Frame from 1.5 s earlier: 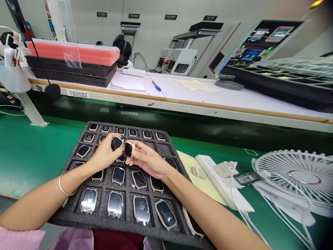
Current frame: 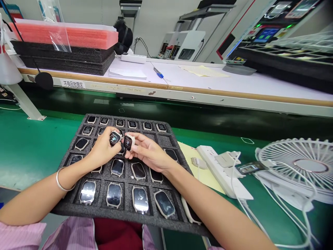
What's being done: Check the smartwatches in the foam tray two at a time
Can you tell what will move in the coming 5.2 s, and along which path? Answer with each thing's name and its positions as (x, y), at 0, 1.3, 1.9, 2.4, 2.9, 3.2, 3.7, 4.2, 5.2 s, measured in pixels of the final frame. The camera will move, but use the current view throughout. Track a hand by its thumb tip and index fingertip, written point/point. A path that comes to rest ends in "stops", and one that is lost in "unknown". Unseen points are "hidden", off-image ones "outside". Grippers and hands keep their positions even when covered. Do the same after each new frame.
silver smartwatch body: (129, 142) (129, 142) (130, 143) (130, 144) (130, 143) (130, 144) (132, 138) (134, 138) (135, 140)
left hand: (117, 144)/(118, 134) (122, 144)/(121, 135) (119, 143)/(119, 134) (121, 143)/(120, 134) (121, 143)/(120, 133) (121, 143)/(120, 133) (124, 134)/(120, 130) (122, 136)/(120, 129) (124, 142)/(122, 134)
right hand: (131, 147)/(125, 135) (133, 147)/(126, 135) (133, 148)/(126, 135) (134, 148)/(127, 136) (134, 147)/(126, 136) (134, 148)/(127, 136) (135, 137)/(128, 131) (135, 142)/(132, 131) (133, 143)/(132, 133)

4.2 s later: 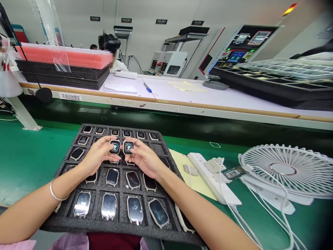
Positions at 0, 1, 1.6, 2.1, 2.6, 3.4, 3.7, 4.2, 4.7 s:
silver smartwatch body: (114, 147) (116, 149) (116, 149) (112, 147) (108, 145) stops
left hand: (117, 145)/(115, 138) (119, 151)/(117, 143) (119, 153)/(117, 143) (120, 154)/(117, 139) (116, 150)/(116, 138) stops
right hand: (129, 150)/(126, 140) (128, 152)/(126, 142) (126, 155)/(126, 142) (131, 142)/(127, 142) stops

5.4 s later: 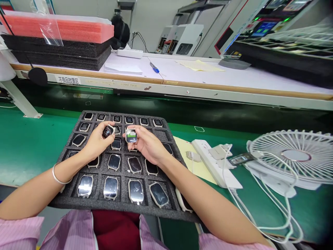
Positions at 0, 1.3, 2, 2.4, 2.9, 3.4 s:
silver smartwatch body: (108, 131) (116, 135) stops
left hand: (115, 135)/(114, 124) (120, 137)/(117, 130) (117, 130)/(117, 129) (117, 139)/(119, 130) (119, 136)/(118, 129) (122, 137)/(119, 129)
right hand: (133, 128)/(128, 129) (129, 142)/(126, 129) (128, 137)/(127, 130) (127, 137)/(127, 130) (129, 142)/(127, 130) (128, 139)/(127, 129)

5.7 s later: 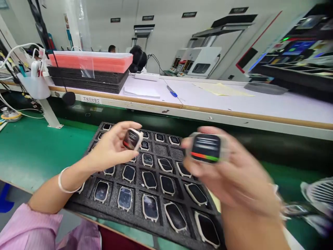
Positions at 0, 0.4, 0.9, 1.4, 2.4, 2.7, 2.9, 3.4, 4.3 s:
silver smartwatch body: (132, 140) (130, 144) (131, 145) (135, 143) (135, 145) stops
left hand: (140, 156)/(139, 128) (134, 153)/(134, 139) (137, 154)/(135, 136) (138, 153)/(135, 133) (137, 154)/(137, 136) (136, 155)/(136, 138) (137, 154)/(137, 137) (138, 155)/(138, 135) (138, 156)/(137, 138)

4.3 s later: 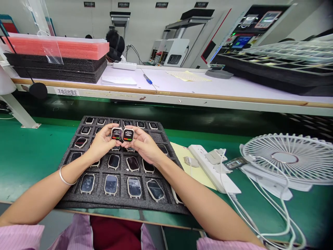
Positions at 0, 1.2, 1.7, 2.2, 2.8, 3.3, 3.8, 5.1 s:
silver smartwatch body: (117, 134) (118, 134) (116, 136) (117, 136) (110, 124) hidden hidden (142, 135)
silver smartwatch body: (128, 135) (129, 135) (128, 137) (129, 137) (137, 129) hidden hidden (162, 136)
left hand: (119, 143)/(118, 126) (121, 141)/(118, 125) (122, 139)/(118, 129) (121, 139)/(119, 129) (110, 128)/(109, 115) unknown
right hand: (128, 144)/(126, 128) (129, 144)/(126, 128) (127, 139)/(125, 129) (128, 141)/(126, 129) (144, 129)/(138, 120) unknown

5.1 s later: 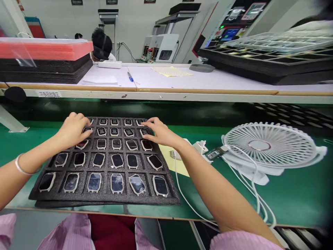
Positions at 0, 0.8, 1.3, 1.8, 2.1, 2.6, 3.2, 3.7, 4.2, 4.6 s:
silver smartwatch body: hidden (62, 132) (100, 131) (97, 137) (97, 139) (97, 140) (96, 139) stops
silver smartwatch body: (82, 144) (85, 139) (111, 132) (106, 140) stops
left hand: (91, 131)/(89, 127) (69, 137)/(64, 132) (102, 137)/(102, 127) (100, 142)/(100, 135) (100, 144)/(99, 138) (100, 144)/(99, 138) (101, 142)/(99, 136) (98, 139)/(96, 132) stops
right hand: (142, 136)/(138, 125) (82, 145)/(81, 140) (105, 135)/(105, 129) (103, 142)/(101, 134) (104, 141)/(102, 136) (103, 142)/(101, 137) (104, 142)/(103, 136) (106, 141)/(102, 132) (105, 142)/(102, 132) (104, 143)/(100, 133)

